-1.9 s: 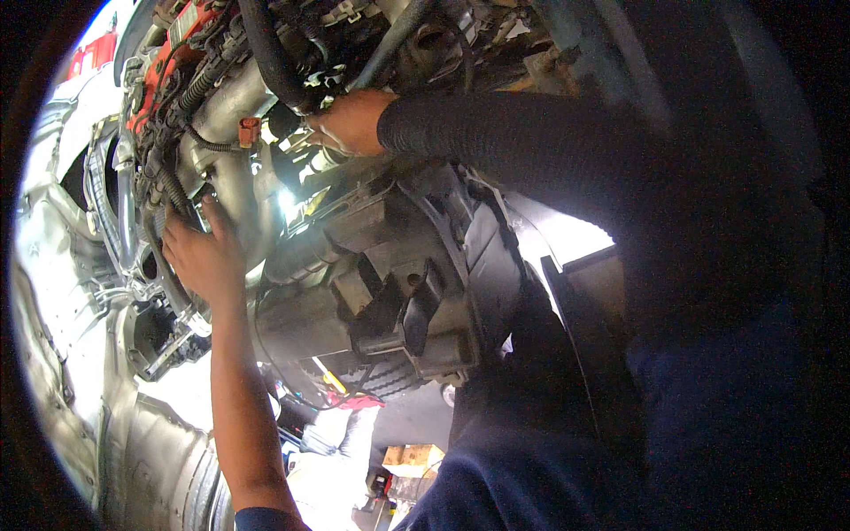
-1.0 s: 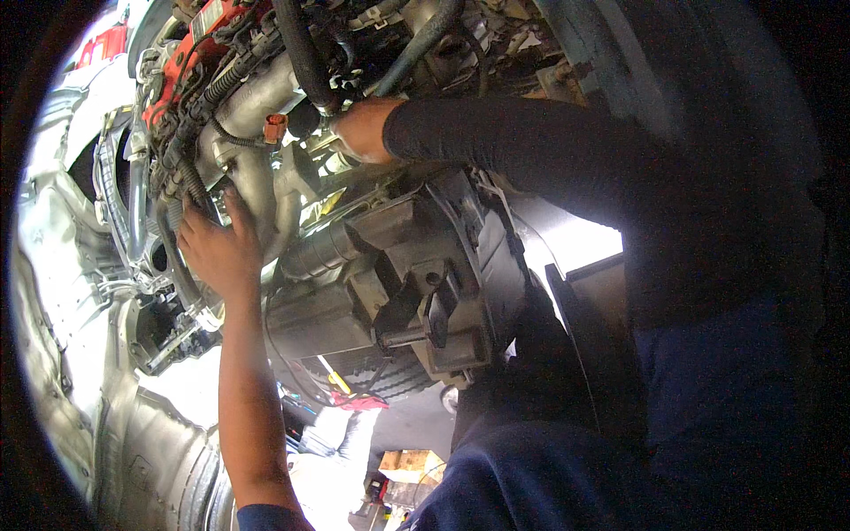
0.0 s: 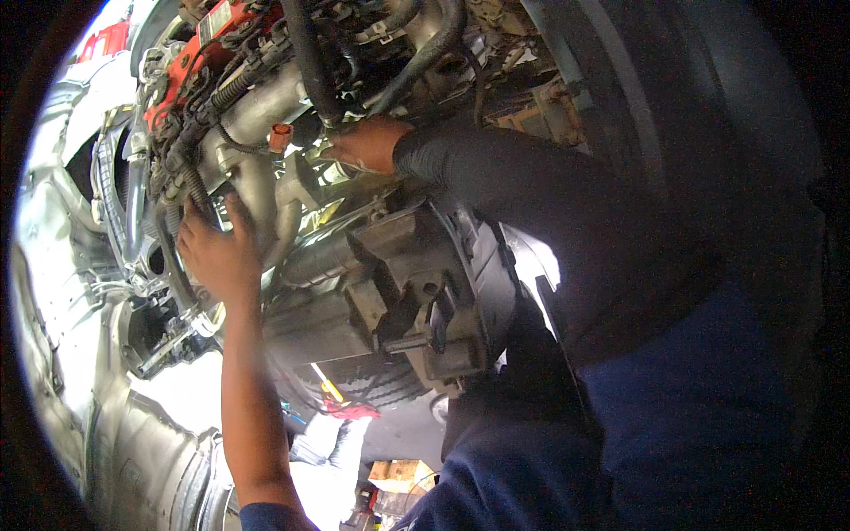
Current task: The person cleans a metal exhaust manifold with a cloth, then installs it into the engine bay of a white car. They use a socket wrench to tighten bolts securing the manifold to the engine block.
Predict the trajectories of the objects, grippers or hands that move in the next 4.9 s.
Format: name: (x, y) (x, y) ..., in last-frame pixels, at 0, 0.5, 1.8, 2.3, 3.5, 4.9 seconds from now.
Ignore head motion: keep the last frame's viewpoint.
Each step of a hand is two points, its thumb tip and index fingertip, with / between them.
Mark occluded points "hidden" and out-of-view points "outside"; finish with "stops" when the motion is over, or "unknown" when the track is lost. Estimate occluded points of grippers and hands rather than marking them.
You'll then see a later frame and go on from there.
right hand: (327, 162)/(332, 149) (327, 170)/(346, 149) (339, 177)/(330, 155) (334, 180)/(330, 161) (313, 175)/(308, 168) (322, 184)/(317, 174)

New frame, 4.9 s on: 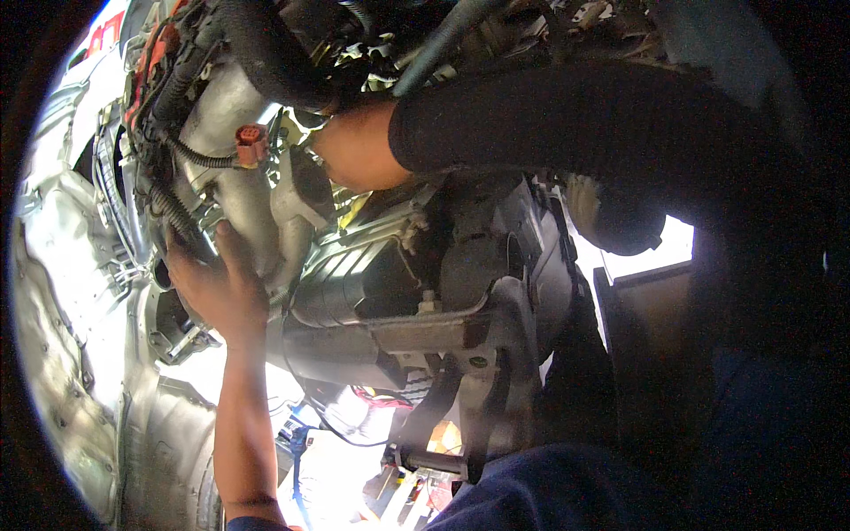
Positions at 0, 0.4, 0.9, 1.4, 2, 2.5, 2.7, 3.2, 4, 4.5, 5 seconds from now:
metal socket wrench: hidden (331, 150) (355, 146) (360, 136) (342, 144) (344, 131) (339, 138) (332, 142) (334, 147) (329, 142) (326, 143)
left hand: (224, 225)/(174, 224) (229, 220)/(176, 218) (235, 214)/(180, 213) (240, 209)/(182, 211) (239, 209)/(178, 212) (237, 211)/(177, 214) stops
right hand: (344, 172)/(338, 157) (343, 156)/(339, 136) (368, 154)/(352, 128) (372, 150)/(355, 126) (354, 151)/(350, 137) (362, 147)/(358, 133) (361, 150)/(359, 138) (350, 154)/(356, 144) (349, 151)/(356, 135) (329, 155)/(357, 142) (323, 166)/(345, 152)

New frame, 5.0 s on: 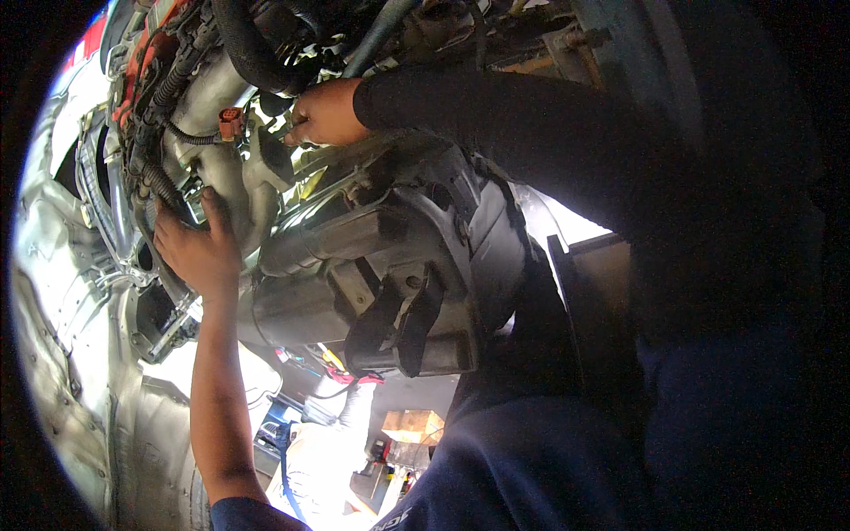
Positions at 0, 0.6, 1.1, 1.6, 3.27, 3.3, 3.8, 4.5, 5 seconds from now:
metal socket wrench: (287, 129) (295, 134) (296, 137) (299, 133) (300, 150) (302, 151) (321, 143) (300, 128) (303, 126)
right hand: (284, 147)/(303, 136) (298, 150)/(304, 128) (291, 156)/(311, 136) (303, 144)/(320, 125) (307, 148)/(291, 136) (308, 146)/(290, 135) (319, 142)/(298, 131) (316, 141)/(307, 135) (307, 138)/(303, 130)

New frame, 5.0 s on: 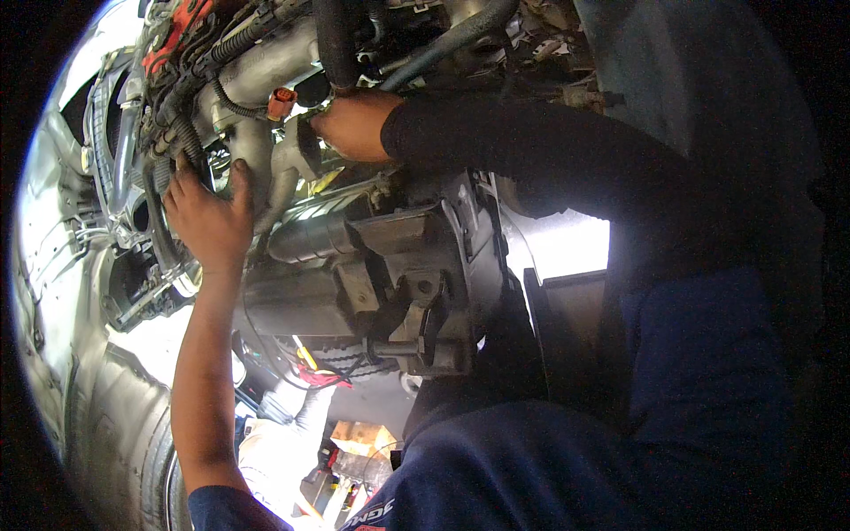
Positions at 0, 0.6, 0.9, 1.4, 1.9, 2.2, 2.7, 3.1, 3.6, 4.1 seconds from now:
right hand: (333, 135)/(329, 126) (346, 134)/(352, 111) (353, 132)/(374, 116) (345, 131)/(333, 103) (346, 127)/(330, 101) (349, 129)/(334, 111) (340, 121)/(327, 100) (350, 135)/(344, 123) (335, 138)/(338, 129) (316, 141)/(323, 130)

